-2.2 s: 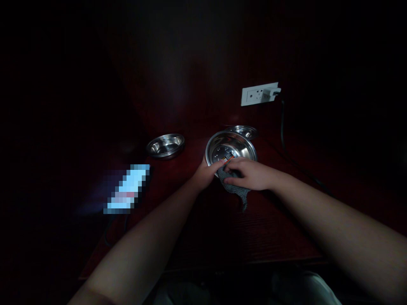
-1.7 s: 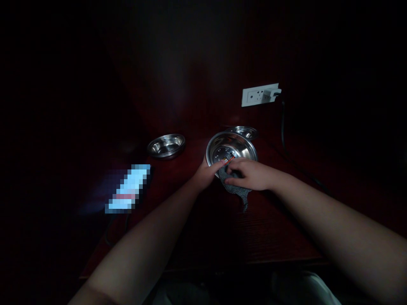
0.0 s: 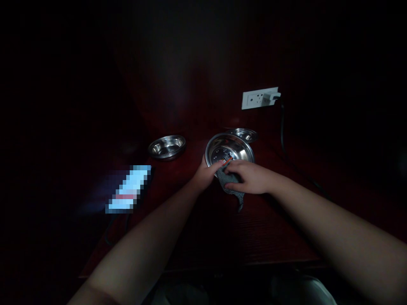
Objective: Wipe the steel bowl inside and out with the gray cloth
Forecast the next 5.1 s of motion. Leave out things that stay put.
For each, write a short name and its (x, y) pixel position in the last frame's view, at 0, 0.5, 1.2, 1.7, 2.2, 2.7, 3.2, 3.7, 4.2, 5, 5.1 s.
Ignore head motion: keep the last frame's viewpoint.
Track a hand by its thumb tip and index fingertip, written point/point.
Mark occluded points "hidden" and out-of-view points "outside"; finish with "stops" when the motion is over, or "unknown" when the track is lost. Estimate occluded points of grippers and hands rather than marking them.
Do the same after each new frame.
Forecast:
steel bowl: (230, 155) (230, 155) (220, 152) (216, 148) (219, 150) (226, 153) (230, 157) (242, 164) (236, 163) stops
gray cloth: (230, 182) (230, 182) (233, 162) (235, 153) (235, 157) (241, 154) (241, 157) (228, 159) (228, 170) (228, 160) (228, 161)
left hand: (224, 161)/(218, 149) (224, 161)/(219, 149) (215, 155)/(207, 148) (213, 154)/(202, 146) (216, 156)/(205, 146) (221, 159)/(212, 147) (225, 164)/(219, 149) (233, 168)/(229, 152) (220, 157)/(222, 152) (225, 158)/(222, 152) (225, 158)/(222, 153)
right hand: (227, 186)/(226, 179) (226, 188)/(224, 181) (229, 169)/(230, 162) (236, 158)/(241, 148) (237, 158)/(240, 150) (244, 149)/(248, 144) (247, 149)/(247, 147) (231, 157)/(231, 157) (225, 177)/(223, 177) (230, 167)/(234, 162) (230, 167)/(233, 160)

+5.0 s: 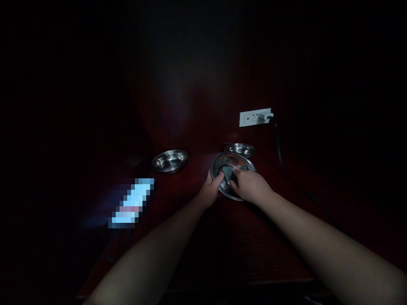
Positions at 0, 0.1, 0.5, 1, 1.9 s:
gray cloth: (228, 175) (228, 175) (233, 180) (229, 173) (226, 188)
right hand: (230, 181)/(234, 177) (230, 182)/(233, 174) (236, 183)/(237, 177) (229, 186)/(230, 173) (230, 199)/(227, 196)

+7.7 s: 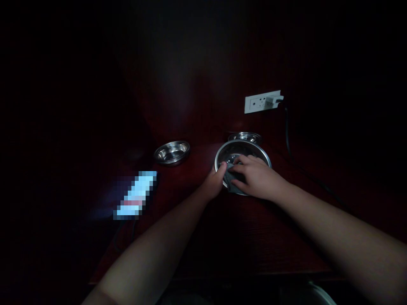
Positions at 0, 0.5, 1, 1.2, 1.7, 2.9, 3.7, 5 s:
gray cloth: (231, 178) (235, 184) (232, 180) (235, 165) stops
left hand: (226, 160)/(231, 159) (230, 163)/(234, 165) (230, 162)/(234, 162) (232, 165)/(233, 158) (228, 162)/(226, 155) (226, 160)/(222, 157) stops
right hand: (232, 180)/(229, 173) (235, 184)/(232, 184) (229, 183)/(222, 178) (227, 182)/(222, 177) (228, 187)/(217, 175) (227, 193)/(216, 176) stops

